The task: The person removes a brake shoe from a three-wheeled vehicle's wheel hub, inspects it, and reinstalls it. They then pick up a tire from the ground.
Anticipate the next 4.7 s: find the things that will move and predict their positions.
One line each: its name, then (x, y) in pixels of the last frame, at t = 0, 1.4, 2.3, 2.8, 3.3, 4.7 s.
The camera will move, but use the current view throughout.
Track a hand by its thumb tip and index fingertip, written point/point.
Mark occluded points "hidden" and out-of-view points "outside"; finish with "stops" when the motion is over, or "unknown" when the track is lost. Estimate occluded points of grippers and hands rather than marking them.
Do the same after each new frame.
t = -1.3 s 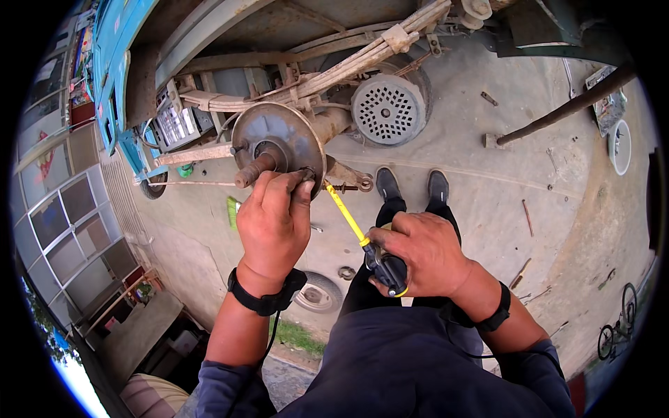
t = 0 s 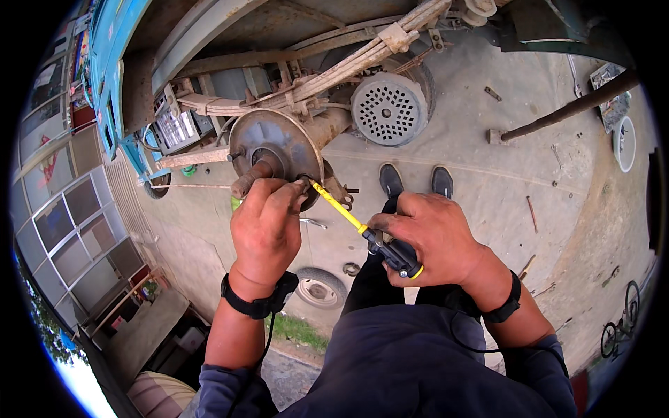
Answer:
oil can with yellow spout: (393, 252) (410, 262) (378, 334) (385, 337) (378, 328) (513, 280)
left hand: (295, 196)/(300, 186) (299, 198)/(296, 184) (400, 317)/(372, 302) (400, 329)/(374, 318) (388, 325)/(371, 310) (490, 286)/(500, 268)
right hand: (393, 272)/(378, 229) (409, 277)/(399, 243) (380, 340)/(363, 304) (406, 361)/(391, 306) (478, 311)/(440, 280) (499, 295)/(515, 283)

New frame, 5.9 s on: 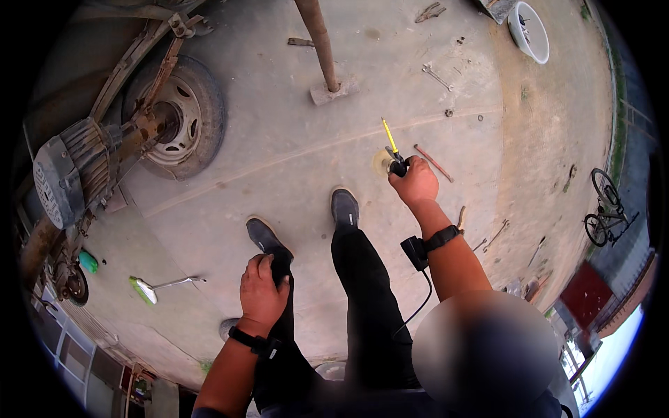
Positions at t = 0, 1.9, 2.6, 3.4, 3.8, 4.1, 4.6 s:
oil can with yellow spout: (392, 162) (494, 92) (483, 86) stops
small metal bolt: hidden hidden hidden (420, 190) (363, 274) (366, 287) (361, 286)
left hand: (285, 280)/(271, 256) (408, 149)/(396, 124) (475, 136)/(461, 114) (96, 341)/(103, 338) (56, 300)/(67, 291) (38, 284)/(45, 274) (60, 302)/(69, 294)
right hand: (394, 174)/(409, 167) (491, 99)/(497, 103) (500, 100)/(498, 103) (420, 204)/(413, 199) (367, 278)/(363, 281) (369, 287)/(366, 291) (365, 287)/(361, 292)

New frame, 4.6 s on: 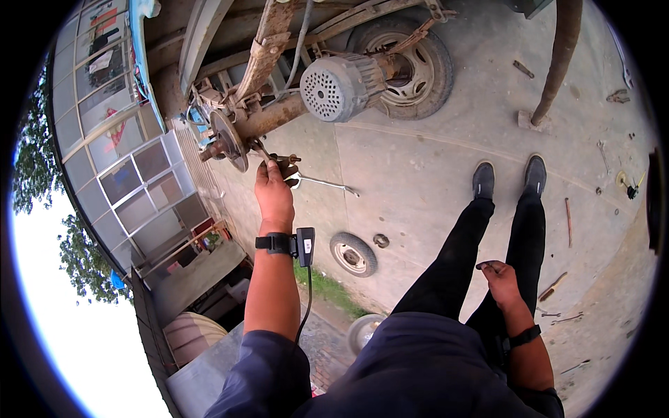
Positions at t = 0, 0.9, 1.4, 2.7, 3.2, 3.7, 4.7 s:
rusty brake lever arm: (266, 156) (270, 154) (268, 155) (267, 155) (264, 155) (265, 154) (461, 224)
left hand: (272, 161)/(281, 158) (274, 160)/(287, 163) (272, 162)/(282, 162) (272, 162)/(279, 159) (268, 165)/(278, 165) (269, 165)/(280, 164) (465, 246)/(463, 251)
right hand: (484, 268)/(479, 270) (482, 268)/(476, 270) (483, 268)/(478, 270) (483, 267)/(478, 270) (483, 268)/(478, 270) (482, 267)/(478, 269) (476, 238)/(466, 239)

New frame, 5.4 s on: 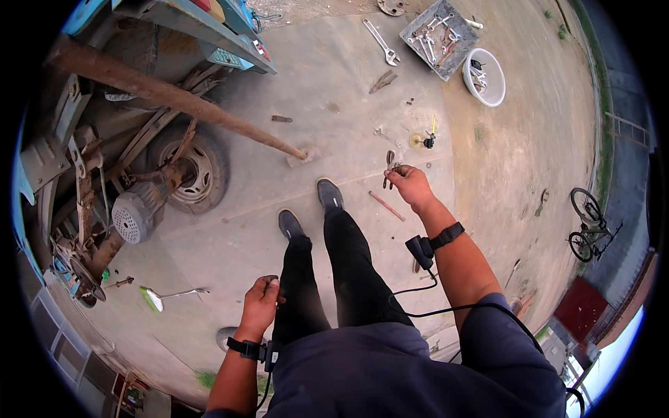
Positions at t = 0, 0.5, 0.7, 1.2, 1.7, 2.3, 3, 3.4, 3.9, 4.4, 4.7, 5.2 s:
rusty brake lever arm: (390, 167) (381, 113) stops
small metal bolt: hidden (377, 198) (357, 213) (271, 255) (295, 262) (301, 263) (310, 269) stops
left hand: (276, 280)/(278, 279) (199, 329)/(204, 327) (148, 332)/(149, 328) (106, 292)/(97, 288) (104, 290)/(100, 286) (99, 287)/(100, 288) (94, 289)/(100, 291) (95, 291)/(93, 291) (96, 289)/(88, 282) (97, 291)/(89, 283) (95, 288)/(99, 291) (96, 288)/(96, 290)
right hand: (385, 173)/(388, 176) (371, 204)/(374, 202) (351, 220)/(356, 217) (265, 262)/(272, 257) (288, 267)/(295, 264) (295, 266)/(299, 265) (305, 271)/(307, 273) stops

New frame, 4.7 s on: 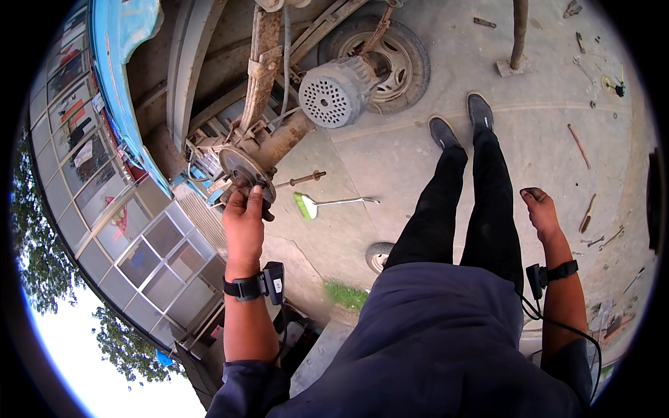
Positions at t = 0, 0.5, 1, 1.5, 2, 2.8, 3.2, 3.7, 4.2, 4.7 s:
left hand: (256, 186)/(261, 189) (258, 184)/(257, 188) (260, 186)/(253, 188) (258, 187)/(252, 190) (256, 186)/(258, 193) (259, 186)/(250, 188) (261, 188)/(247, 182) (260, 186)/(249, 185) (250, 184)/(261, 191) (258, 191)/(252, 192)

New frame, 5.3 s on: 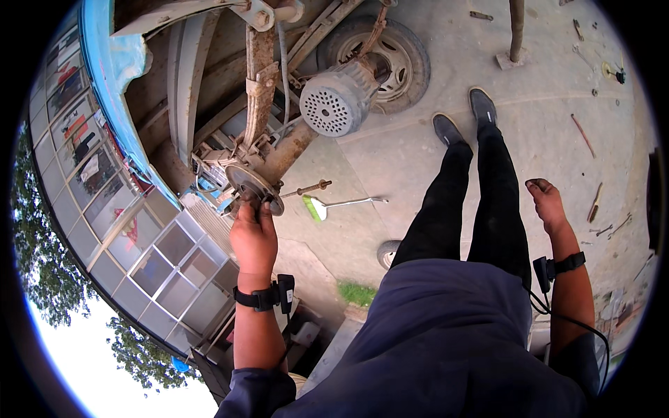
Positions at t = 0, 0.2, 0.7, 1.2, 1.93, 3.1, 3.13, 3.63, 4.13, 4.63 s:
dark metal brake cam: (260, 201) (260, 200) (262, 201) (263, 201) (263, 202) (271, 194) stops
small metal bolt: (532, 183) (533, 183) (531, 182) (530, 180) (527, 179) (529, 166) (531, 165) (468, 195) (296, 260) (327, 255)
left hand: (265, 204)/(256, 195) (263, 203)/(261, 200) (266, 199)/(259, 196) (269, 205)/(264, 201) (268, 207)/(262, 198) (285, 196)/(276, 195) (286, 196)/(275, 195) (320, 242)/(307, 233) (323, 262)/(314, 255) (320, 248)/(309, 239)
right hand: (528, 183)/(526, 186) (529, 183)/(527, 186) (528, 182)/(525, 185) (527, 181)/(524, 185) (523, 180)/(521, 183) (524, 168)/(524, 169) (525, 166)/(524, 167) (500, 145)/(486, 134) (290, 263)/(280, 239) (323, 269)/(319, 231)

